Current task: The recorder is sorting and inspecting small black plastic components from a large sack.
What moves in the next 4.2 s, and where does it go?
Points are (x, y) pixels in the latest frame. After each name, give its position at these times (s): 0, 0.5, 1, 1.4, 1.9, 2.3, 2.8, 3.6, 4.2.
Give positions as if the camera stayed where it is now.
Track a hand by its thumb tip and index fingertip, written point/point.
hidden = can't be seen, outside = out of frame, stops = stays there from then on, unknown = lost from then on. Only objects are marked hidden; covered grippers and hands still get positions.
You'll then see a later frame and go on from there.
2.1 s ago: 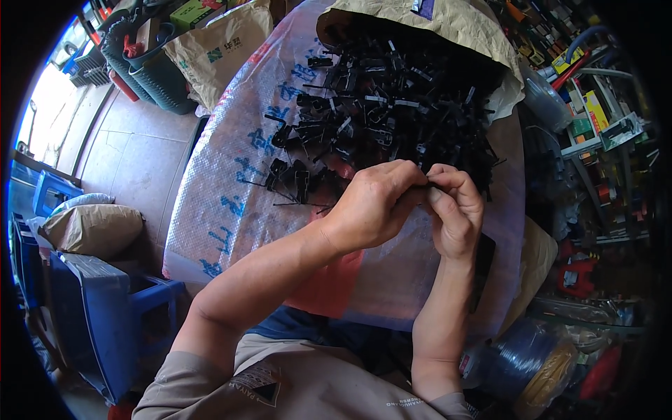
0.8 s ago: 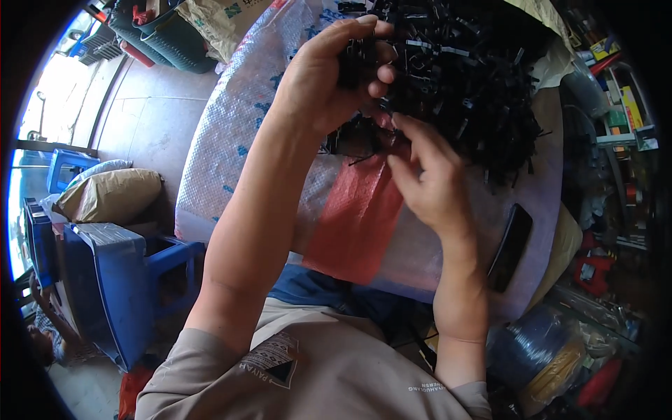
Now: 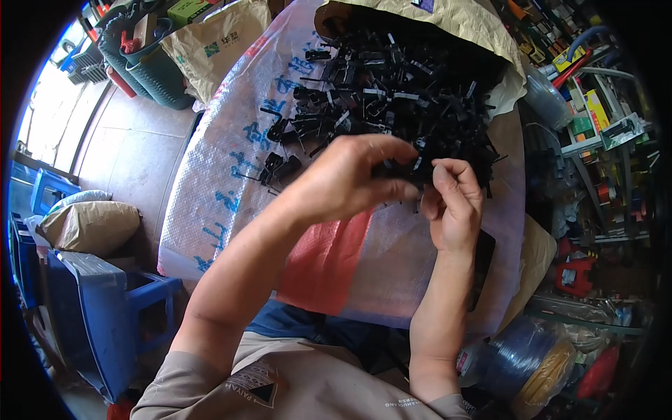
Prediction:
handful of black plastic parts: (384, 170) hidden hidden hidden hidden (349, 157) (360, 179) (362, 183) (365, 186)
small black plastic component: (418, 173) (418, 172) (416, 175) (417, 179) (398, 177) hidden hidden hidden hidden
small black plastic component: hidden hidden hidden hidden hidden (379, 183) (402, 183) (400, 180) (407, 177)
left hand: (409, 193)/(412, 153) (409, 174)/(411, 167) (415, 180)/(412, 173) (408, 190)/(410, 174) (400, 191)/(401, 170) (368, 121)/(366, 124) (380, 162)/(374, 155) (398, 195)/(397, 173) (401, 156)/(405, 168)
right hand: (440, 169)/(438, 164) (431, 179)/(425, 162) (424, 182)/(425, 170) (422, 187)/(418, 186) (407, 188)/(403, 186) (391, 194)/(394, 194) (412, 182)/(414, 177) (411, 190)/(412, 195) (415, 189)/(419, 177)

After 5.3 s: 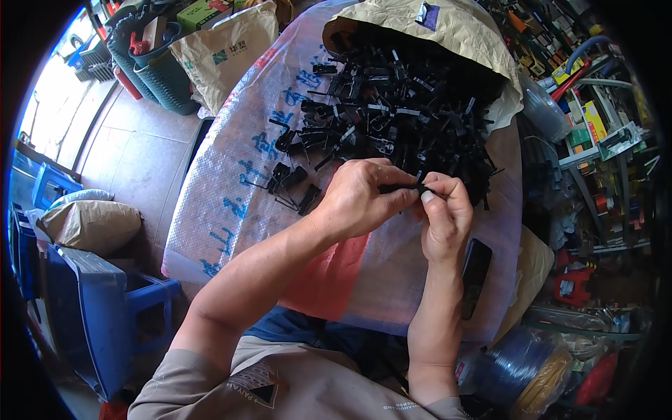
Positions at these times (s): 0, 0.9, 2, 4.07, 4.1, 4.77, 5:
handful of black plastic parts: hidden (325, 135) (377, 176) hidden hidden (328, 138) (317, 150)
left hand: (409, 195)/(410, 180) (311, 105)/(340, 92) (401, 189)/(411, 162) (413, 191)/(412, 183) (412, 191)/(411, 184) (327, 108)/(335, 110) (331, 107)/(338, 111)
right hand: (426, 195)/(430, 187) (410, 187)/(414, 182) (422, 193)/(430, 181) (427, 193)/(423, 183) (428, 193)/(423, 183) (367, 200)/(370, 180) (377, 214)/(376, 193)

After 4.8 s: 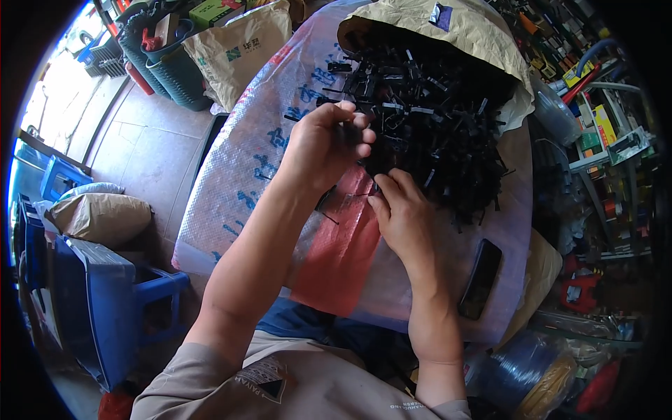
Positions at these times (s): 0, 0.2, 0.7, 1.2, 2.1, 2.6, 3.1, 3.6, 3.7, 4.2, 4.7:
handful of black plastic parts: (345, 134) (335, 146) hidden hidden hidden hidden hidden hidden hidden (370, 183) hidden
small black plastic component: hidden (389, 205) (444, 194) (439, 198) (424, 183) (428, 187) (427, 190) (411, 192) (417, 183) hidden hidden
small black plastic component: hidden hidden (396, 218) (396, 218) (396, 218) (396, 218) (396, 218) (396, 218) (396, 218) (438, 185) (431, 184)
left hand: (345, 105)/(352, 108) (349, 104)/(355, 108) (412, 187)/(418, 177) (427, 217)/(434, 188) (418, 188)/(423, 179) (422, 191)/(423, 189) (420, 200)/(424, 178) (413, 203)/(419, 187) (411, 190)/(420, 183) (400, 164)/(405, 159) (420, 188)/(420, 181)
right hand: (382, 197)/(385, 177) (391, 212)/(390, 190) (460, 177)/(460, 177) (482, 179)/(436, 164) (432, 190)/(433, 173) (435, 193)/(436, 184) (432, 195)/(431, 200) (422, 205)/(419, 202) (424, 208)/(423, 198) (445, 191)/(444, 180) (437, 190)/(433, 177)

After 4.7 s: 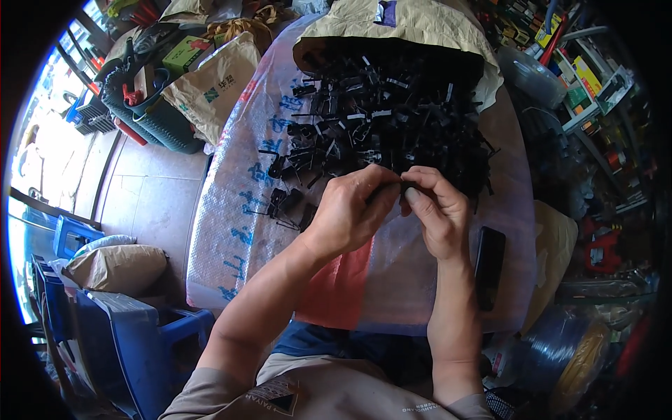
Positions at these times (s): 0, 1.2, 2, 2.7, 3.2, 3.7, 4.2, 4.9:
handful of black plastic parts: hidden hidden hidden hidden (352, 198) (362, 217) (339, 194) (304, 159)
small black plastic component: (402, 187) (382, 195) hidden hidden hidden hidden hidden hidden
small black plastic component: hidden hidden (382, 198) (389, 198) (385, 186) (397, 193) (397, 188) hidden
left hand: (394, 193)/(393, 186) (388, 208)/(385, 189) (351, 169)/(351, 173) (393, 212)/(393, 186) (368, 162)/(387, 160) (389, 188)/(399, 174) (399, 195)/(397, 192) (292, 127)/(302, 125)
right hand: (412, 191)/(406, 179) (397, 203)/(395, 201) (390, 206)/(395, 202) (399, 207)/(400, 210) (402, 199)/(396, 197) (410, 197)/(407, 190) (412, 192)/(409, 182) (377, 193)/(380, 193)

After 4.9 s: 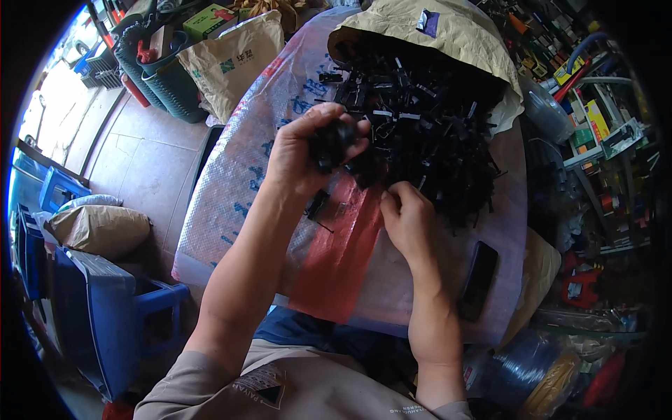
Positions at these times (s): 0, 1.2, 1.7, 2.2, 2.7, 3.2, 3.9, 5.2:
handful of black plastic parts: (331, 144) hidden (369, 198) (369, 218) hidden hidden hidden hidden
small black plastic component: hidden (402, 196) (402, 178) (416, 195) (417, 186) (417, 187) hidden hidden
small black plastic component: hidden hidden hidden hidden hidden hidden (298, 186) (369, 205)
left hand: (326, 109)/(336, 110) (402, 210)/(403, 191) (392, 167)/(411, 172) (403, 199)/(408, 204) (414, 193)/(412, 183) (415, 194)/(415, 185) (235, 80)/(226, 76) (358, 212)/(368, 191)
right hand: (388, 192)/(391, 192) (415, 207)/(414, 203) (421, 200)/(419, 188) (426, 195)/(427, 179) (427, 193)/(425, 185) (428, 195)/(429, 189) (409, 193)/(405, 183) (385, 218)/(385, 202)

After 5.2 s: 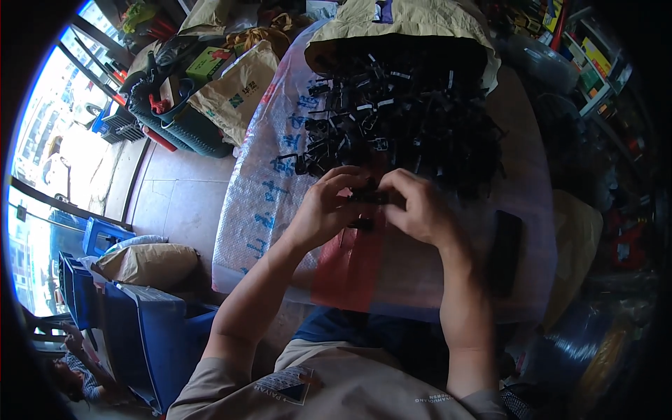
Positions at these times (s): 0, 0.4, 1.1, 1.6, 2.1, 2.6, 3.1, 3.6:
small black plastic component: (369, 195) (419, 160) (410, 163) (411, 170) (415, 172) (394, 177) hidden hidden
small black plastic component: (361, 224) (361, 224) hidden hidden hidden hidden (361, 209) (412, 167)
left hand: (361, 204)/(367, 183) (401, 182)/(407, 149) (402, 171)/(403, 164) (408, 180)/(403, 172) (407, 173)/(414, 174) (401, 190)/(401, 173) (324, 123)/(336, 124) (407, 182)/(400, 162)
right hand: (389, 205)/(384, 190) (443, 155)/(439, 159) (420, 169)/(414, 158) (419, 177)/(416, 167) (421, 183)/(422, 178) (409, 186)/(405, 183) (374, 212)/(367, 200) (433, 164)/(426, 159)

